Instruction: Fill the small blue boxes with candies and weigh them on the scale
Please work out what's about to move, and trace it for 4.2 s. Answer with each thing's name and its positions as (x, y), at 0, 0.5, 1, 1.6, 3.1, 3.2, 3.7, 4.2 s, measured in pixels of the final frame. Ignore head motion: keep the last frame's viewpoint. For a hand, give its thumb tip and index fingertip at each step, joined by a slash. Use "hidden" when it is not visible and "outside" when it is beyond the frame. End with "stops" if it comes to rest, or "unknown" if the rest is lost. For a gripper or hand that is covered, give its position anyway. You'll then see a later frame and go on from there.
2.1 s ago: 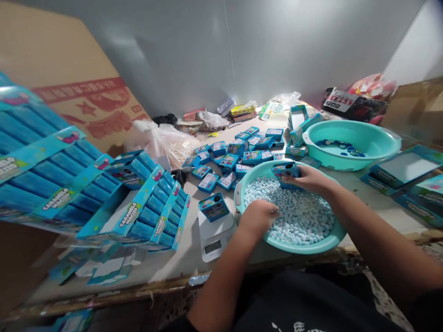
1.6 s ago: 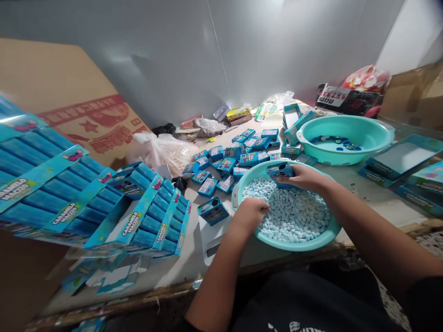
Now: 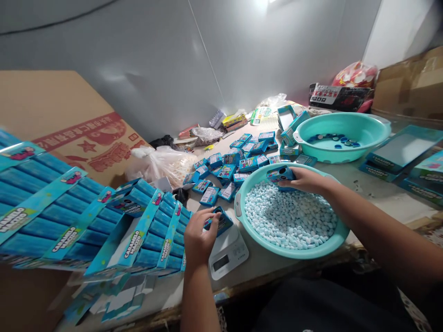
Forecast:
left hand: (220, 215)/(219, 215) (279, 231)/(273, 230) (277, 220)/(281, 219) (215, 210)/(218, 210) (278, 229)/(281, 234) (279, 227)/(282, 230) (261, 216)/(264, 208) (219, 210)/(220, 204)

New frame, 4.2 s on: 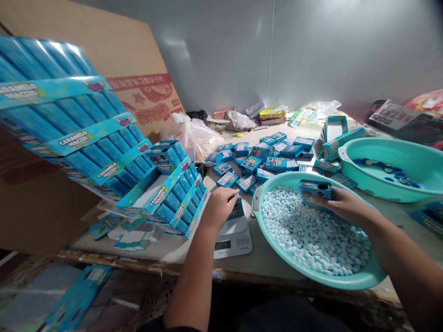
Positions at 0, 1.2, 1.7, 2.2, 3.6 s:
small blue candy box: (235, 207) (235, 207) (235, 207) (233, 205) (224, 209)
left hand: (238, 196)/(241, 191) (233, 230)/(230, 227) (230, 226)/(235, 225) (236, 204)/(234, 188) (300, 238)/(308, 241)

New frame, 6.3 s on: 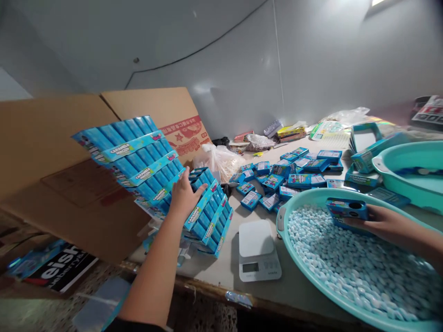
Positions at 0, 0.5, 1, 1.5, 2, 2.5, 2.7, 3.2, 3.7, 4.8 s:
small blue candy box: (347, 213) (346, 212) (345, 210) (343, 207) (344, 204) (351, 201) (353, 204) (350, 203) (343, 200) (334, 199)
small blue candy box: (251, 199) (253, 192) (248, 207) (249, 211) (246, 208) (248, 209) (250, 209) (252, 205) (250, 202) (257, 205)
left hand: (205, 185)/(190, 170) (260, 203)/(255, 189) (255, 203)/(236, 187) (259, 211)/(238, 196) (256, 208)/(242, 198) (254, 214)/(238, 197) (247, 213)/(238, 197) (247, 209)/(240, 198) (251, 206)/(238, 195) (263, 200)/(255, 192)

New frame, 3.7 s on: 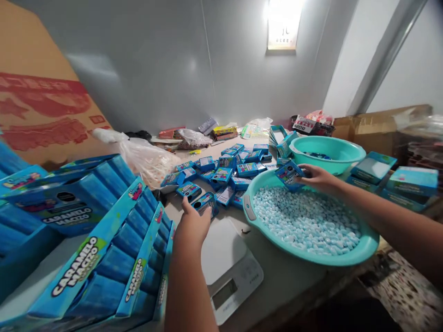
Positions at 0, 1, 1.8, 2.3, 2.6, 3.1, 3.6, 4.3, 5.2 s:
small blue candy box: (290, 175) (291, 172) (297, 176) (288, 183) (279, 185) (277, 184) (273, 179) hidden (285, 185)
small blue candy box: (205, 205) (218, 202) stops
handful of pale blue candies: hidden hidden hidden hidden hidden hidden (286, 192) (304, 177) (292, 165)
left hand: (208, 209)/(185, 200) (242, 184)/(226, 178) (309, 183)/(291, 173) (294, 189)/(283, 181) (284, 192)/(275, 183) (281, 192)/(272, 182) (279, 186)/(268, 171) unknown
right hand: (293, 180)/(292, 173) (301, 179)/(297, 172) (308, 178)/(291, 173) (290, 193)/(290, 200) (298, 201)/(301, 210) unknown

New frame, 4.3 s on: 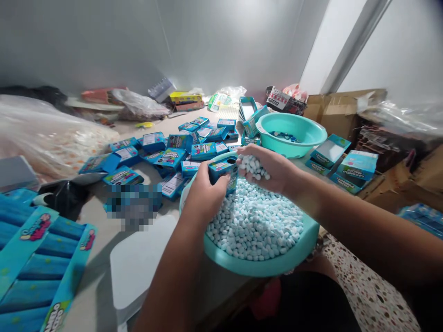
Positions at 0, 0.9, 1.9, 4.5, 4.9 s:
small blue candy box: hidden (232, 175) (231, 174) (222, 172) (226, 175)
handful of pale blue candies: (252, 167) (242, 150) (242, 144) hidden hidden
handful of pale blue candies: hidden hidden hidden (256, 155) (243, 148)
right hand: (235, 148)/(239, 152) (235, 128)/(236, 133) (242, 122)/(244, 143) (257, 136)/(253, 143) (247, 125)/(243, 134)

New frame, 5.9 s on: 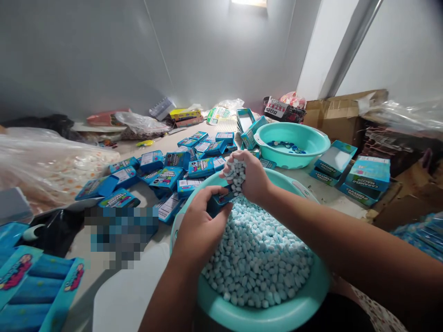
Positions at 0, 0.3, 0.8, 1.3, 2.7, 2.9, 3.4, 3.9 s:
small blue candy box: (221, 200) (223, 200) (222, 198) (223, 201) (213, 197) (216, 195) (215, 195) (209, 191)
left hand: (230, 202)/(225, 191) (231, 203)/(229, 195) (228, 203)/(227, 188) (228, 204)/(234, 188) (217, 199)/(202, 178) (218, 199)/(201, 177) (218, 200)/(208, 178) (209, 194)/(208, 180)
right hand: (234, 153)/(231, 161) (234, 154)/(232, 160) (231, 147)/(237, 159) (229, 148)/(231, 163) (223, 178)/(220, 170) (224, 173)/(215, 157) (221, 177)/(220, 170) (226, 159)/(223, 167)

